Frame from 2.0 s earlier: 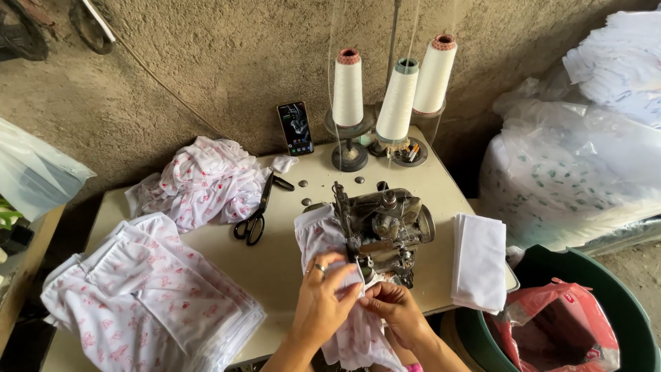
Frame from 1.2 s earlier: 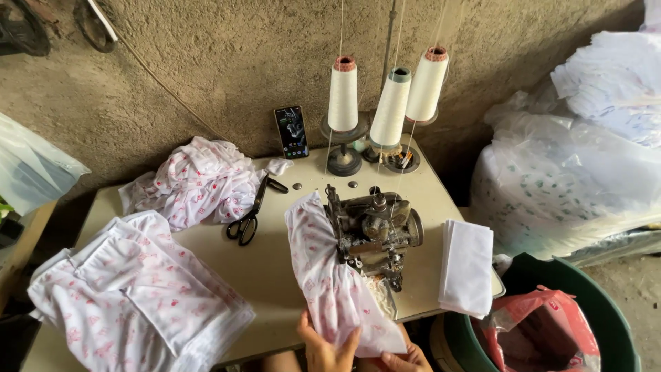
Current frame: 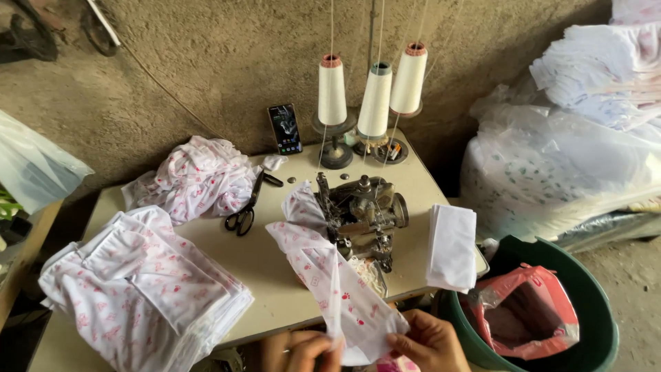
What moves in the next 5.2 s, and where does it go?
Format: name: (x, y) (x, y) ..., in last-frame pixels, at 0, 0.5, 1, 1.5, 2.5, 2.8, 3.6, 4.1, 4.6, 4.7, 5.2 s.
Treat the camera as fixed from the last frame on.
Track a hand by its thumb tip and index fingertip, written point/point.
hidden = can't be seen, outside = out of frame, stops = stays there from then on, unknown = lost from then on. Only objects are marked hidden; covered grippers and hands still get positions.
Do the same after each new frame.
white baby pants with pink print: (325, 277) (331, 271) (328, 274) (321, 273) (320, 269) (313, 249) (308, 239) (307, 233) (310, 243) (310, 238) (300, 220)
left hand: (339, 333)/(331, 340) (405, 341)/(407, 331) (303, 261)/(299, 267) (282, 284)/(286, 288) (287, 246)/(271, 234) (341, 264)/(333, 249) (341, 272)/(337, 253) (335, 255)/(328, 245) (304, 197)/(302, 202) (297, 191)/(299, 200) (280, 179)/(279, 182)
right hand: (389, 339)/(390, 333) (405, 337)/(398, 332) (394, 334)/(401, 333) (382, 343)/(390, 340) (369, 347)/(372, 338) (395, 345)/(396, 346) (347, 329)/(343, 322) (340, 302)/(337, 301) (335, 279)/(335, 269) (334, 271)/(334, 261) (333, 259)/(333, 246)

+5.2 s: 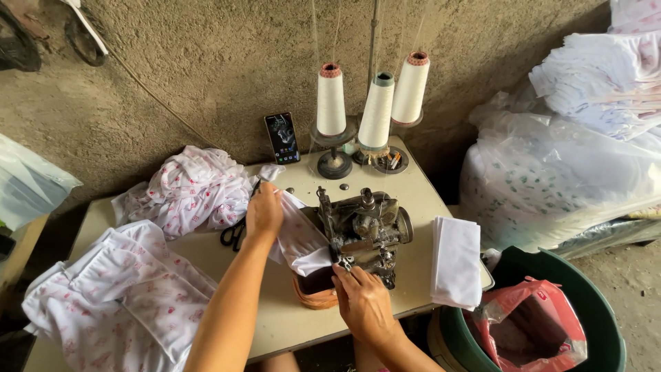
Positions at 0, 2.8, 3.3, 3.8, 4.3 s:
white baby pants with pink print: (299, 236) outside (43, 282) (131, 315) (123, 314)
left hand: (278, 192)/(277, 195) outside outside outside (175, 343)/(170, 337)
right hand: (335, 279)/(335, 264) (275, 339)/(264, 318) (117, 243)/(111, 213) (210, 314)/(215, 299) (216, 302)/(221, 308)

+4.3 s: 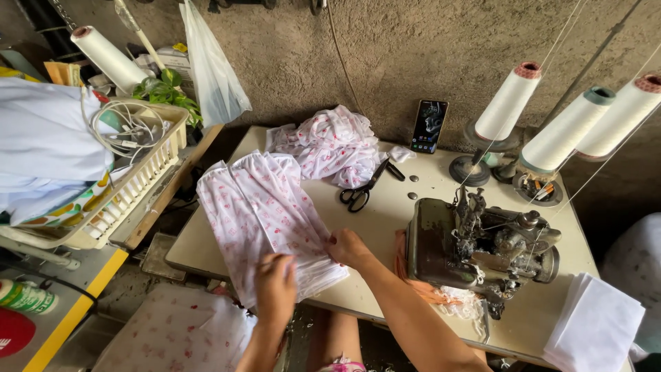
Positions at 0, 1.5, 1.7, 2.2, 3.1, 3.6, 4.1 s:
left hand: (292, 263)/(290, 257) (323, 270)/(325, 257) (329, 267)/(325, 261) (327, 265)/(326, 260) (317, 267)/(315, 260) (329, 273)/(330, 247) (324, 265)/(323, 262)
right hand: (328, 247)/(330, 254) (348, 262)/(337, 262) (348, 260)/(332, 256) (344, 262)/(350, 263) (333, 251)/(337, 256) (346, 255)/(354, 257) (337, 258)/(343, 260)

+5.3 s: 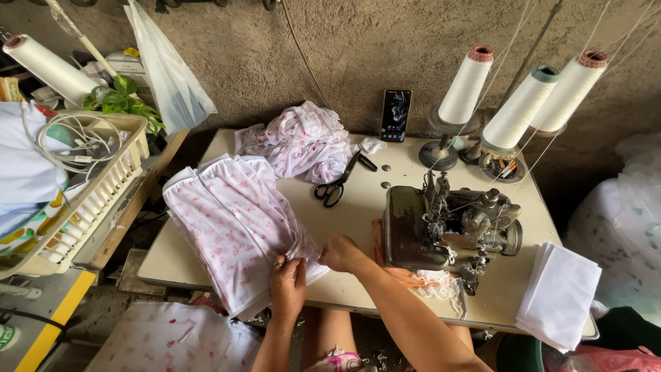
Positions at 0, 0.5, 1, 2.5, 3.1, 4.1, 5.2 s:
left hand: (303, 262)/(303, 259) (298, 263)/(300, 260) (309, 271)/(300, 259) (294, 264)/(293, 261) (288, 257)/(289, 255) (315, 171)/(317, 169) (381, 268)/(396, 255)
right hand: (322, 261)/(324, 264) (320, 265)/(327, 269) (312, 260)/(320, 257) (322, 259)/(323, 253) (316, 263)/(322, 252) (361, 301)/(366, 301) (387, 257)/(411, 230)

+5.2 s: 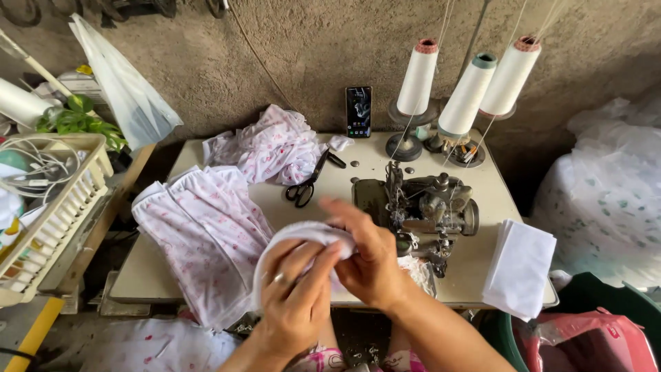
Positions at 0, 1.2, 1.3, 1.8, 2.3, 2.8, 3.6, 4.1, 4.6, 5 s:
white baby pants with pink print: (299, 248) (414, 340) outside (394, 350) (350, 340) (358, 305) (379, 300) (388, 307) (388, 307) (384, 294)
left hand: (319, 255)/(327, 241) outside outside/(441, 368) (415, 302)/(406, 297) (340, 269)/(340, 262) (333, 259)/(335, 256) (396, 245)/(394, 240) (385, 265)/(395, 239) (393, 258)/(400, 237) (399, 257)/(398, 241)
right hand: (327, 244)/(340, 216) (409, 273)/(402, 267) (403, 287)/(409, 278) (416, 333)/(425, 322) outside (391, 323)/(387, 311) (383, 354)/(384, 351) (405, 361)/(401, 357) (398, 353)/(395, 350) (394, 330)/(397, 337)

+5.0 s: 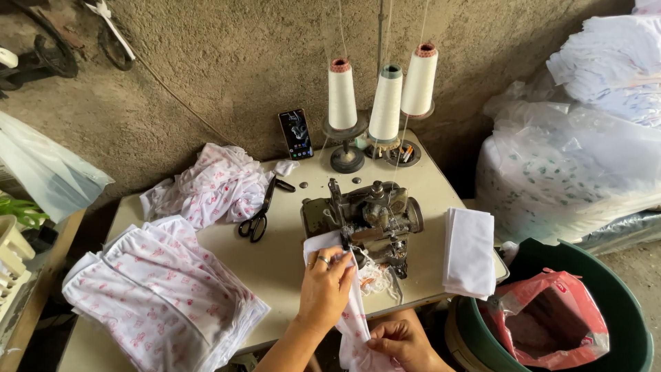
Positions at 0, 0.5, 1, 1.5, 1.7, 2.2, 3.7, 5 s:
white baby pants with pink print: (349, 308) (346, 294) (340, 279) (339, 274) (333, 266) (342, 278) (346, 278) (336, 276)
left hand: (354, 268)/(350, 252) (358, 272)/(354, 260) (355, 271)/(333, 238) (342, 254)/(311, 218) (374, 330)/(353, 312) (346, 341)/(345, 333) (394, 327)/(409, 339) (332, 282)/(310, 273)
right hand: (368, 341)/(373, 347) (362, 314)/(368, 314) (359, 290)/(363, 287) (364, 308)/(363, 301) (370, 331)/(368, 320) (388, 302)/(385, 291) (416, 340)/(428, 339) (411, 345)/(408, 343)

